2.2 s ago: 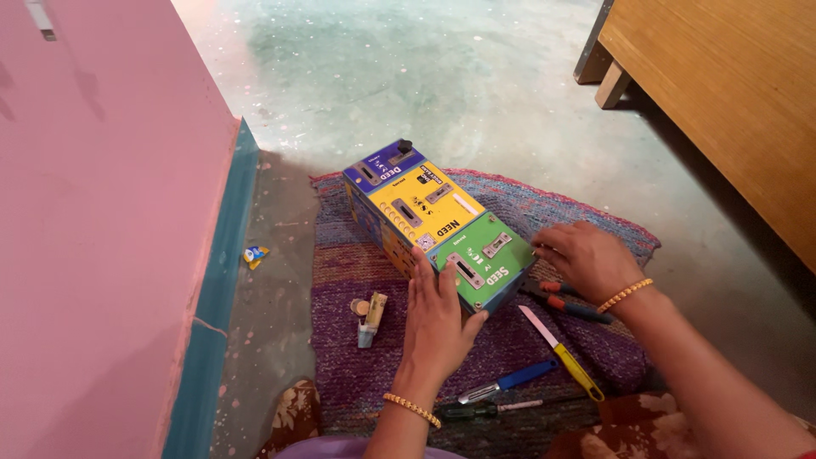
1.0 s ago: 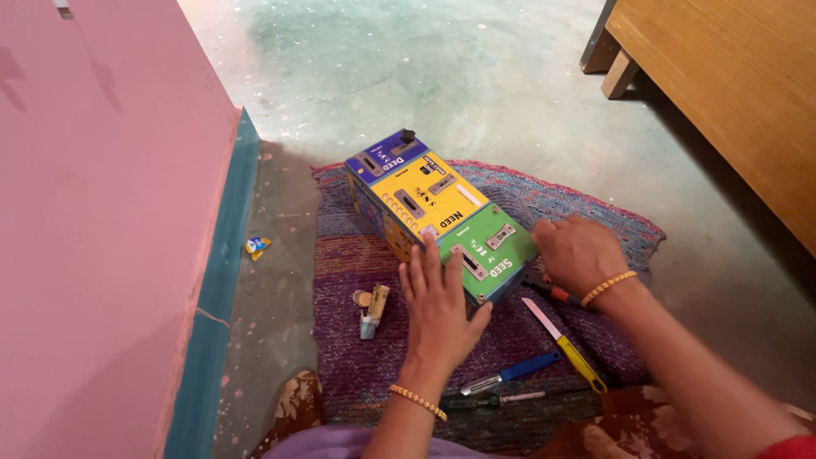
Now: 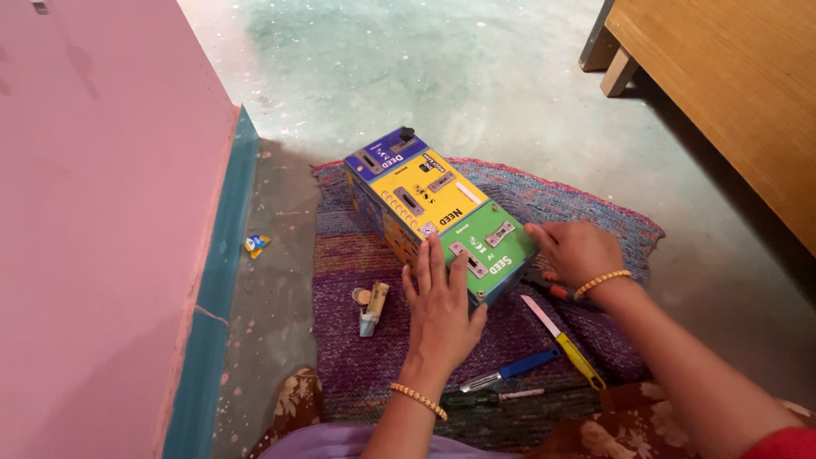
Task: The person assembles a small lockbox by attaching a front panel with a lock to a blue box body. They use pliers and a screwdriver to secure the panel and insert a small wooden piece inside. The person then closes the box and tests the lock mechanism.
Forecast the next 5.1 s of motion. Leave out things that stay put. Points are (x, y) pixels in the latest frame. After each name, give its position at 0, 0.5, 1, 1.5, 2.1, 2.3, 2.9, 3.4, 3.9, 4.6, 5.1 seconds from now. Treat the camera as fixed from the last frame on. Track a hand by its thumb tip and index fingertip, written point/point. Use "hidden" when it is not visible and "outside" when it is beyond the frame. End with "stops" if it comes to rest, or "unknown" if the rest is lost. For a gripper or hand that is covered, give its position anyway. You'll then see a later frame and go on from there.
left hand: (484, 305)/(461, 252) (483, 305)/(461, 252) (484, 305)/(461, 253) (484, 309)/(462, 253) (487, 307)/(462, 253) (486, 307)/(461, 252) (487, 305)/(461, 251) (487, 307)/(461, 251) (488, 306)/(461, 247) (490, 295)/(487, 269) (490, 294)/(487, 268)
right hand: (534, 229)/(548, 248) (542, 245)/(548, 239) (528, 236)/(545, 246) (544, 245)/(546, 239) (531, 239)/(551, 243) (544, 232)/(551, 249) (536, 250)/(547, 244) (548, 248)/(549, 240) (533, 229)/(548, 250) (532, 252)/(542, 243) (541, 243)/(549, 237)

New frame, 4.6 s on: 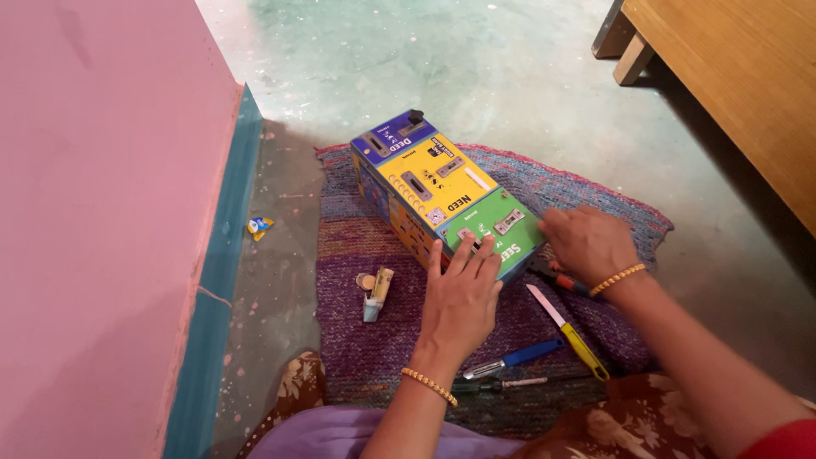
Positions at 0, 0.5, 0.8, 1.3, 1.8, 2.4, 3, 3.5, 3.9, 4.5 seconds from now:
pliers with red and dark handles: (562, 278) (562, 278) (562, 278) (562, 278) (562, 278) (562, 273) (590, 282) (556, 277) (583, 274) (562, 274)
blue-handled metal peeler: (514, 358) (514, 358) (514, 358) (514, 358) (556, 358) (521, 363) stops
left hand: (498, 285)/(496, 258) (499, 283)/(496, 257) (498, 284)/(496, 257) (494, 286)/(495, 260) (476, 282)/(481, 244) (483, 280)/(486, 262) (479, 282)/(485, 249) stops
right hand: (542, 242)/(553, 233) (552, 234)/(560, 227) (547, 239)/(562, 230) (559, 292)/(570, 292) (499, 399)/(472, 374) (572, 293)/(581, 267) (564, 290)/(591, 242) (547, 287)/(568, 238) (554, 284)/(577, 235) (556, 277)/(570, 231)

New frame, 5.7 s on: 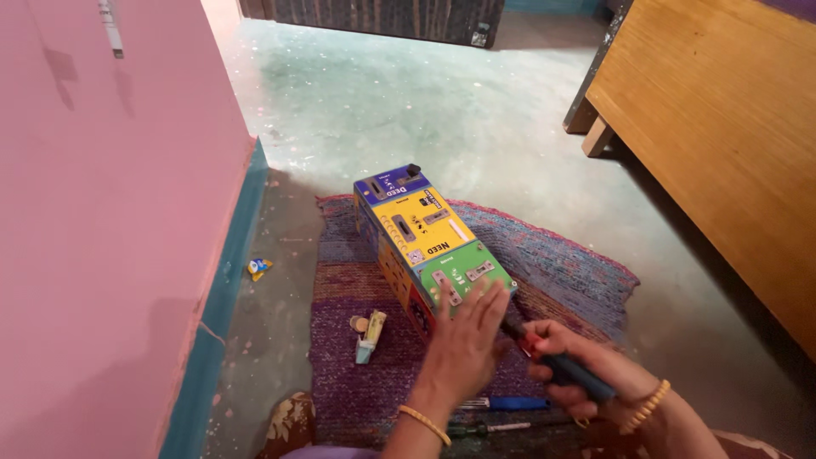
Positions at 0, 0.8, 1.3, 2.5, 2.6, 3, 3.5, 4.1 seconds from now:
pliers with red and dark handles: (546, 354) (576, 253) (560, 230) (557, 218) (530, 226) (532, 228) (537, 230) (572, 209)
left hand: (502, 340)/(501, 293) (480, 312)/(474, 284) (477, 313)/(469, 285) stops
right hand: (546, 328)/(525, 333) (626, 222)/(595, 238) (593, 211)/(568, 226) (572, 211)/(560, 228) (554, 216)/(545, 228) (553, 224)/(546, 234) (553, 220)/(544, 227) (589, 208)/(572, 227)

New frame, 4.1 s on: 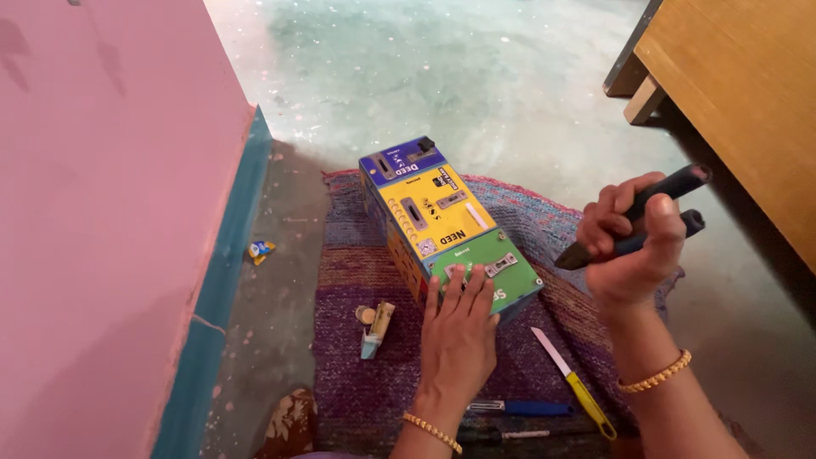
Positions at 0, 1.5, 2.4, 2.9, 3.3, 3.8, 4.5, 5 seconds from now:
blue, yellow and green lockbox: (440, 227) (468, 220) (472, 224) (455, 228) (444, 224) stops
pliers with red and dark handles: (631, 223) (637, 301) (621, 274) (652, 233) (618, 231) (617, 228) (608, 236) (632, 226)
left hand: (493, 317)/(487, 284) (510, 304)/(494, 274) (529, 294)/(504, 277) (485, 325)/(483, 288) stops
right hand: (642, 207)/(617, 228) (668, 274)/(645, 283) (672, 244)/(643, 258) (686, 218)/(637, 227) (658, 223)/(608, 227) (667, 224)/(607, 226) (664, 221)/(606, 228) (684, 230)/(617, 236)

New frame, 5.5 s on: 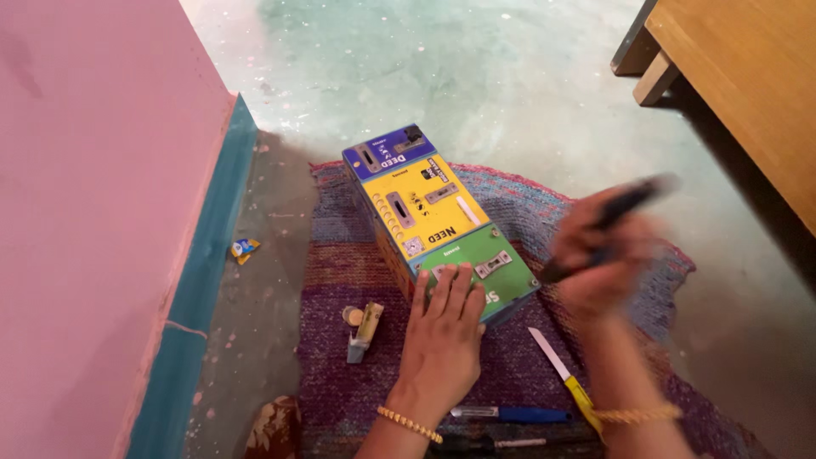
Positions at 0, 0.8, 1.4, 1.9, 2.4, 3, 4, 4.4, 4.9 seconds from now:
blue, yellow and green lockbox: (430, 221) (430, 221) (430, 221) (430, 221) (430, 221) (429, 225) (430, 228) (428, 246) (429, 239)
pliers with red and dark handles: (602, 235) (614, 231) (587, 239) (612, 230) (631, 252) (567, 314) stops
blue-handled metal peeler: (511, 413) (511, 413) (511, 413) (511, 413) (511, 413) (511, 413) (511, 413) (479, 413) (482, 416)
left hand: (480, 326)/(478, 290) (480, 326)/(478, 291) (480, 326)/(478, 290) (478, 324)/(476, 289) (494, 329)/(474, 290) (479, 334)/(389, 263) (455, 344)/(404, 279) (436, 310)/(430, 309) (460, 314)/(431, 306)
right hand: (658, 225)/(595, 228) (645, 225)/(595, 226) (635, 222)/(578, 225) (675, 223)/(601, 221) (624, 197)/(619, 229) (522, 274)/(523, 275) (497, 377)/(496, 360) (484, 458)/(488, 436) (486, 435)/(470, 397)

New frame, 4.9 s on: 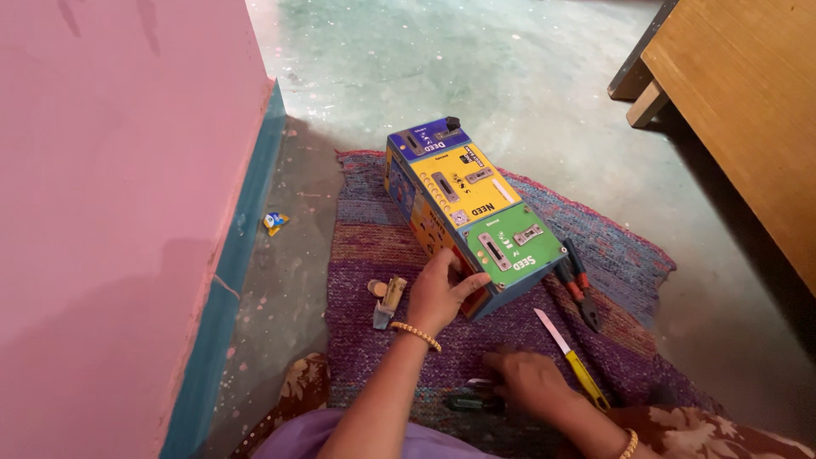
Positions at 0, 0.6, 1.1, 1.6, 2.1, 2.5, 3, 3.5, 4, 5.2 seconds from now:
blue, yellow and green lockbox: (468, 212) (467, 210) (468, 210) (465, 207) (447, 214) (447, 214) (447, 214) (447, 214) (447, 214) (459, 212)
blue-handled metal peeler: (491, 381) (522, 362) (588, 289) (610, 258) (552, 237) (544, 231) (558, 242) (540, 258) hidden (499, 219)
left hand: (490, 278)/(461, 273) (505, 302)/(461, 258) (505, 300)/(466, 228) (508, 299)/(468, 226) (501, 243)/(516, 222) (551, 251)/(556, 230) (555, 258)/(553, 240) (538, 278)/(543, 253) (524, 276)/(532, 257) (482, 264)/(455, 233)
right hand: (499, 391)/(485, 359) (520, 373)/(511, 362) (557, 299)/(523, 281) (541, 284)/(512, 277) (526, 278)/(527, 267) (517, 318)/(501, 309) (570, 199)/(567, 235) (525, 242)/(540, 230) (567, 272)/(533, 279) (515, 211)/(512, 207)

